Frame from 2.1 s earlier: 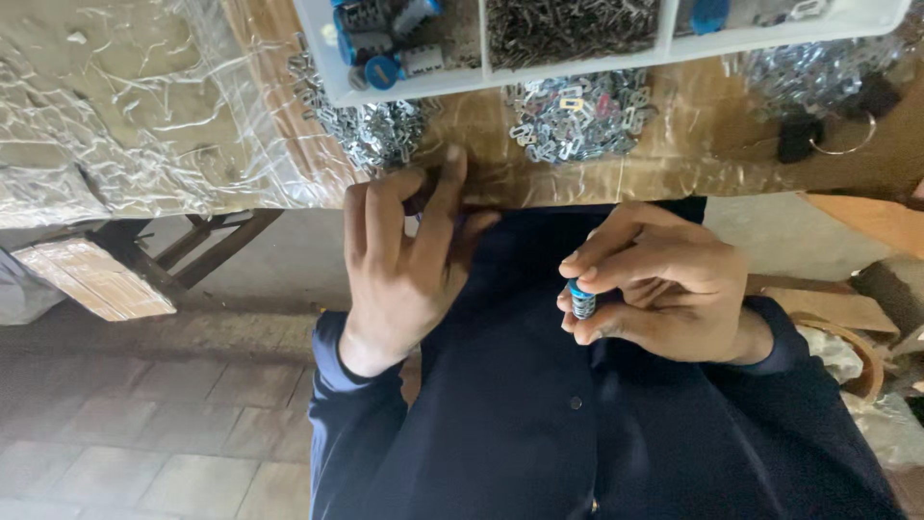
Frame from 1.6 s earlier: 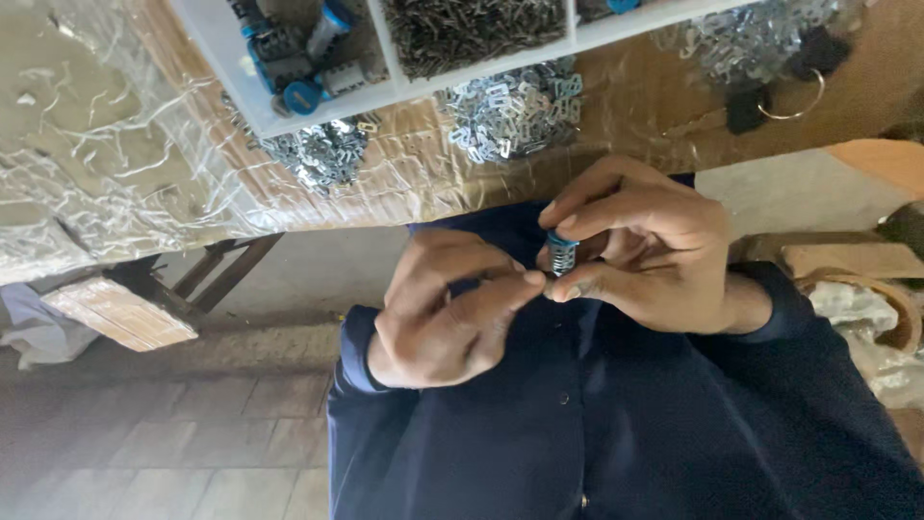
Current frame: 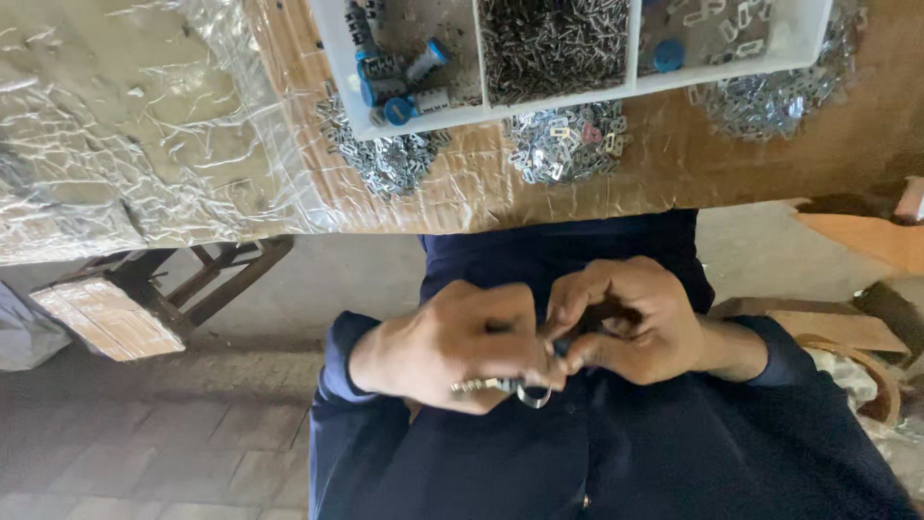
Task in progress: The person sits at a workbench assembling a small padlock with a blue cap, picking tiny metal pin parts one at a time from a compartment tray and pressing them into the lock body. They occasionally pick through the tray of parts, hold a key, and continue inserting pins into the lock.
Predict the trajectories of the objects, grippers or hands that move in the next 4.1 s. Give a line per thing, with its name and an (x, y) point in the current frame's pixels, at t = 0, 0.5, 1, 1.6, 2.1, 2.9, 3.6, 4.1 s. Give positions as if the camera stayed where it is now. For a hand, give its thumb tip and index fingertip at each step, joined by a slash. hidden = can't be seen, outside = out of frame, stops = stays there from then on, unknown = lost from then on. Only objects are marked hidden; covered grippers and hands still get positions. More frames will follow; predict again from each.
blue-capped lock cylinder: (426, 61) outside outside (627, 2) (600, 61) (594, 30) (594, 21) outside
left hand: (542, 388)/(565, 372) (426, 58)/(434, 25) (543, 20)/outside (596, 32)/outside (558, 23)/outside (599, 32)/outside (577, 31)/outside outside
right hand: (570, 358)/(569, 319) (612, 23)/outside outside (644, 6)/outside (637, 71)/outside (606, 38)/outside (626, 49)/outside (639, 27)/outside

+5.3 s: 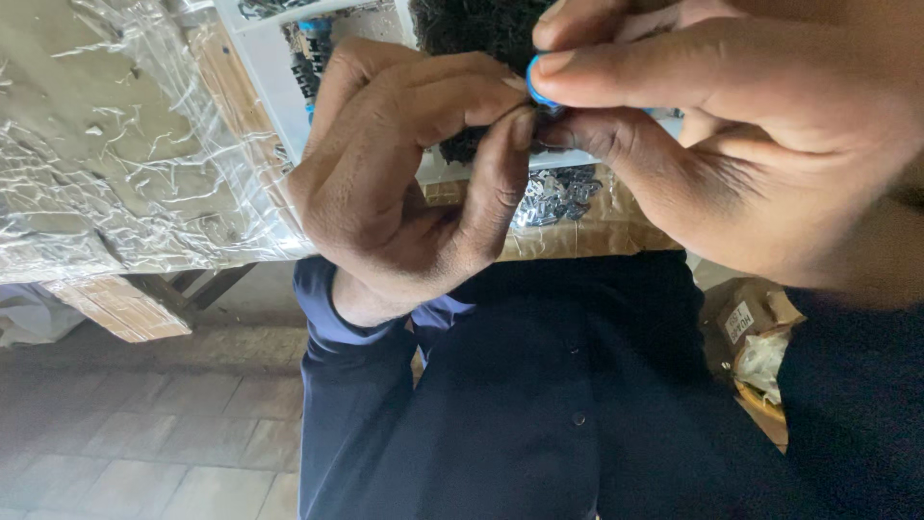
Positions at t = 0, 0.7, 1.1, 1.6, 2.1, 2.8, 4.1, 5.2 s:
blue-capped lock cylinder: (544, 87) (550, 87) (551, 78) (567, 74) (570, 92) (548, 95) (562, 78) (579, 80)
left hand: (538, 114)/(504, 94) (537, 129)/(506, 101) (551, 91)/(519, 50) (526, 112)/(509, 81) (540, 117)/(513, 92) (540, 125)/(504, 107) (535, 111)/(501, 94) (549, 112)/(517, 89)
right hand: (584, 126)/(565, 64) (575, 136)/(570, 53) (596, 121)/(585, 56) (588, 126)/(593, 41) (571, 140)/(589, 73) (562, 145)/(567, 92) (593, 137)/(592, 70) (588, 136)/(602, 60)

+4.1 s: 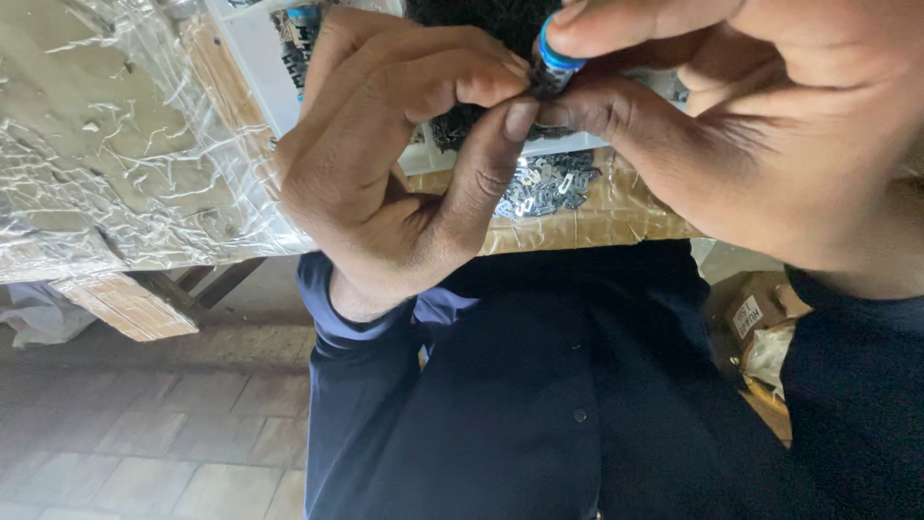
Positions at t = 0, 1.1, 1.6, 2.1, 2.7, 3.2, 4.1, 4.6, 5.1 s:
blue-capped lock cylinder: (556, 59) (574, 61) (571, 19) (565, 36) (573, 73) (587, 9) (649, 300) (635, 299) (659, 305)
left hand: (528, 93)/(493, 76) (542, 94)/(508, 70) (521, 32)/(509, 10) (512, 60)/(467, 15) (535, 94)/(485, 67) (497, 58)/(498, 40) (843, 162)/(887, 125) (723, 125)/(760, 78) (658, 157)/(690, 129)
right hand: (589, 120)/(586, 49) (584, 119)/(596, 38) (593, 79)/(612, 27) (609, 104)/(641, 62) (578, 108)/(606, 36) (609, 91)/(631, 28) (632, 323)/(657, 289) (624, 315)/(650, 288) (643, 320)/(675, 295)

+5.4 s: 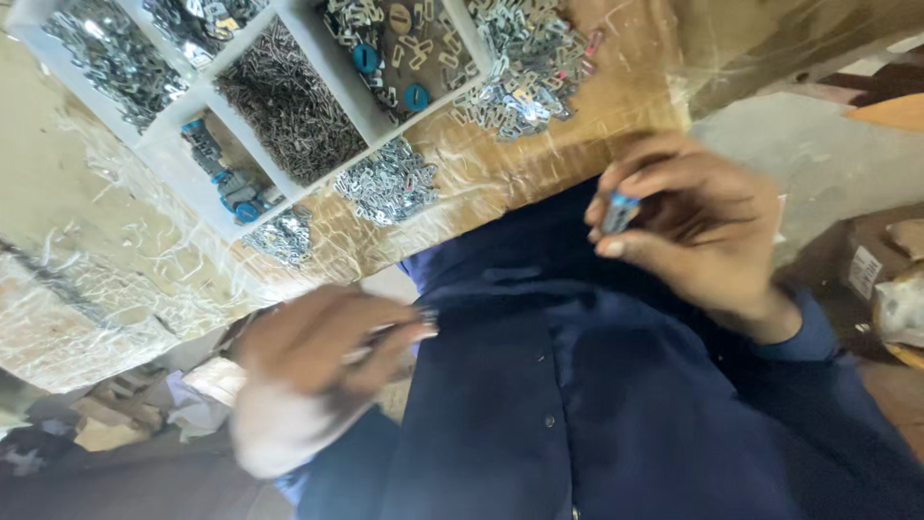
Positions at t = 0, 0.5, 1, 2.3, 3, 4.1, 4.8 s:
blue-capped lock cylinder: (619, 212) (688, 68) (654, 176) hidden (527, 285) (490, 281) (456, 309)
black-headed keys on a ring: (397, 332) (593, 122) stops
left hand: (413, 330)/(399, 310) (527, 206)/(517, 179) (477, 232)/(467, 214) (486, 314)/(475, 302) (470, 246)/(453, 231) (467, 293)/(448, 289) (427, 303)/(383, 279)
right hand: (612, 245)/(630, 199) (663, 119)/(731, 44) (650, 200)/(608, 111) (519, 317)/(501, 290) (534, 309)/(520, 257) (501, 310)/(490, 264) (473, 342)/(445, 293)

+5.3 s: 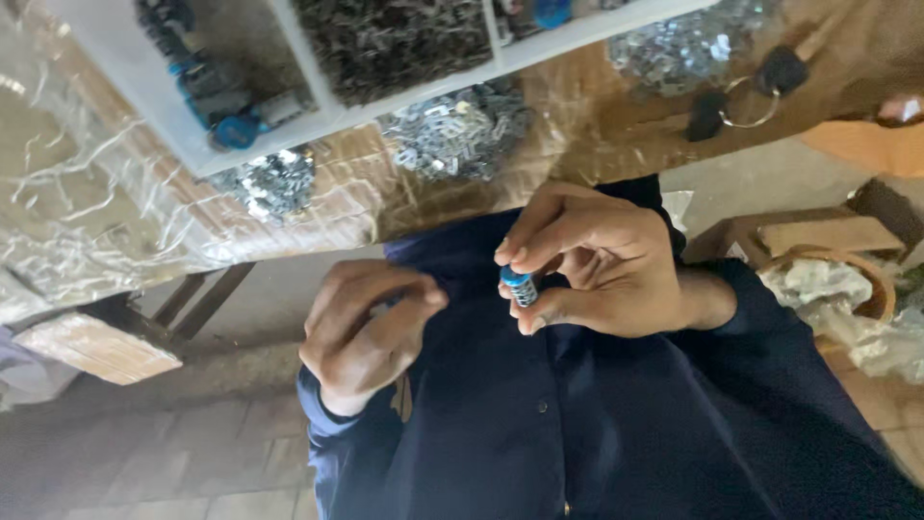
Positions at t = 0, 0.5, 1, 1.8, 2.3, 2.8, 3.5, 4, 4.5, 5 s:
blue-capped lock cylinder: (520, 286) (560, 271) (481, 304) (492, 286) (527, 290) (538, 287) (538, 271) (563, 287) (548, 287) (544, 269)
left hand: (451, 284)/(435, 296) (543, 280)/(536, 278) (461, 318)/(458, 323) (411, 236)/(391, 216) (402, 226)/(331, 174) (387, 241)/(385, 244) (530, 297)/(532, 287) (471, 224)/(482, 195) (434, 242)/(441, 248) (459, 237)/(459, 244)
right hand: (529, 315)/(523, 256) (563, 300)/(568, 248) (496, 332)/(472, 281) (503, 316)/(481, 264) (538, 318)/(527, 271) (546, 317)/(536, 267) (546, 311)/(538, 262) (564, 311)/(562, 270) (551, 314)/(546, 265) (541, 300)/(543, 252)

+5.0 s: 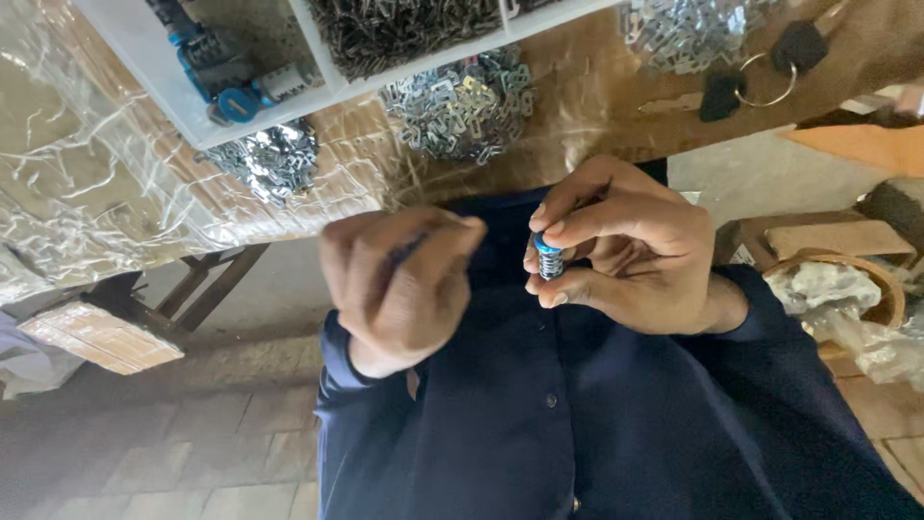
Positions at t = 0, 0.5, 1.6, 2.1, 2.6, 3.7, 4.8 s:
blue-capped lock cylinder: (549, 256) (523, 281) (517, 265) (505, 256) (523, 264) (573, 240) hidden
black-headed keys on a ring: (764, 77) (764, 77) (764, 77) (764, 77) (764, 77) (463, 264) hidden
left hand: (463, 223)/(463, 228) (515, 313)/(506, 300) (432, 222)/(339, 153) (474, 294)/(468, 294) (523, 281)/(520, 279) (528, 267)/(496, 239) outside
right hand: (545, 289)/(548, 238) (536, 312)/(520, 262) (526, 301)/(518, 253) (513, 287)/(507, 234) (535, 299)/(526, 246) (598, 238)/(595, 207) outside

